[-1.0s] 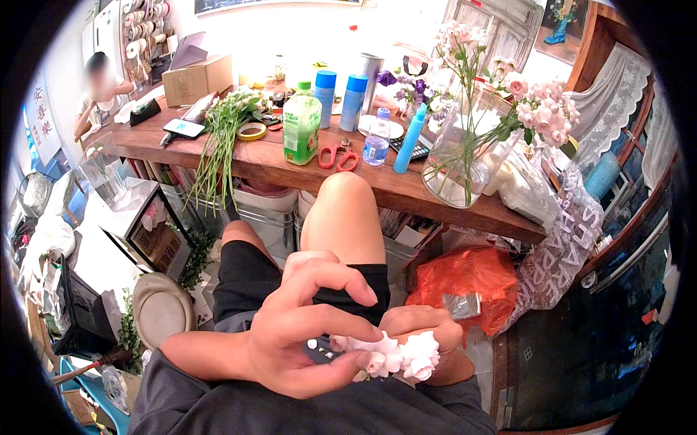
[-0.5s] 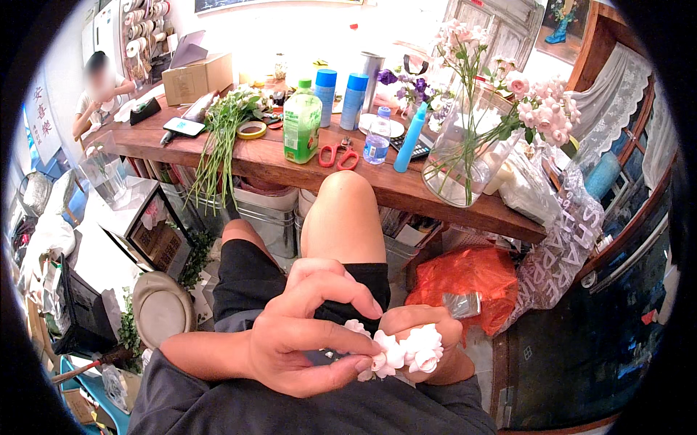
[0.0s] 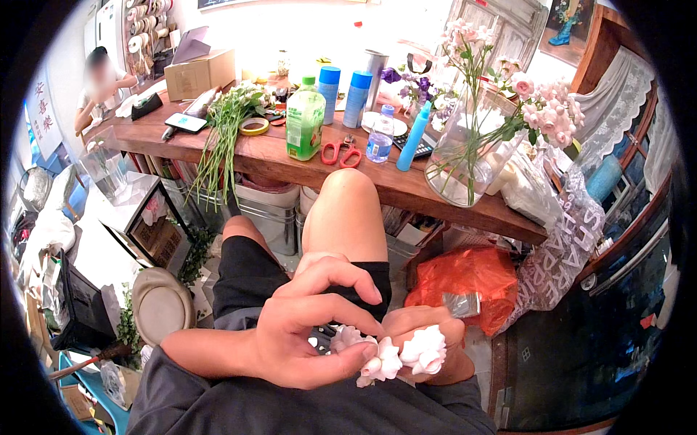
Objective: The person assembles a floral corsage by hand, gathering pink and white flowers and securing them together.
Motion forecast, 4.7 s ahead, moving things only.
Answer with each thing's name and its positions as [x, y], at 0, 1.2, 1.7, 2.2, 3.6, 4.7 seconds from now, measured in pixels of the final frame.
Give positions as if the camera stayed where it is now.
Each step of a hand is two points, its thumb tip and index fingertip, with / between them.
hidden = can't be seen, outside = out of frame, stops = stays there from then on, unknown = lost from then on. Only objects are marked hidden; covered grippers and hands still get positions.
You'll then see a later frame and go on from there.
small bunch of pale pink and white flowers: [400, 353] [406, 343] [412, 348] [409, 349] [423, 370] [418, 354]
left hand: [367, 350]/[374, 333] [379, 369]/[383, 334] [370, 352]/[383, 334] [378, 347]/[385, 328] [372, 387]/[376, 356] [388, 358]/[393, 329]
right hand: [375, 366]/[384, 353] [382, 351]/[389, 344] [393, 355]/[394, 342] [389, 356]/[381, 342] [426, 391]/[403, 371] [400, 374]/[399, 349]

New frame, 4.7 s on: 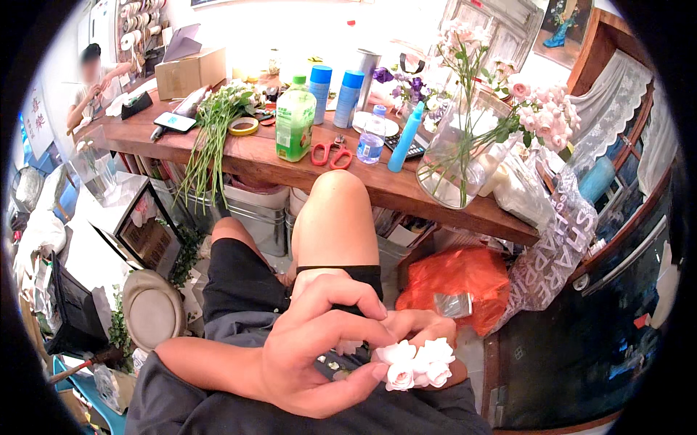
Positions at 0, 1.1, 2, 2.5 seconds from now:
left hand: [381, 368]/[386, 340] [376, 368]/[394, 308] [372, 363]/[386, 306] [367, 363]/[383, 317]
right hand: [393, 383]/[392, 358] [410, 357]/[406, 346] [390, 367]/[401, 339] [379, 370]/[382, 360]

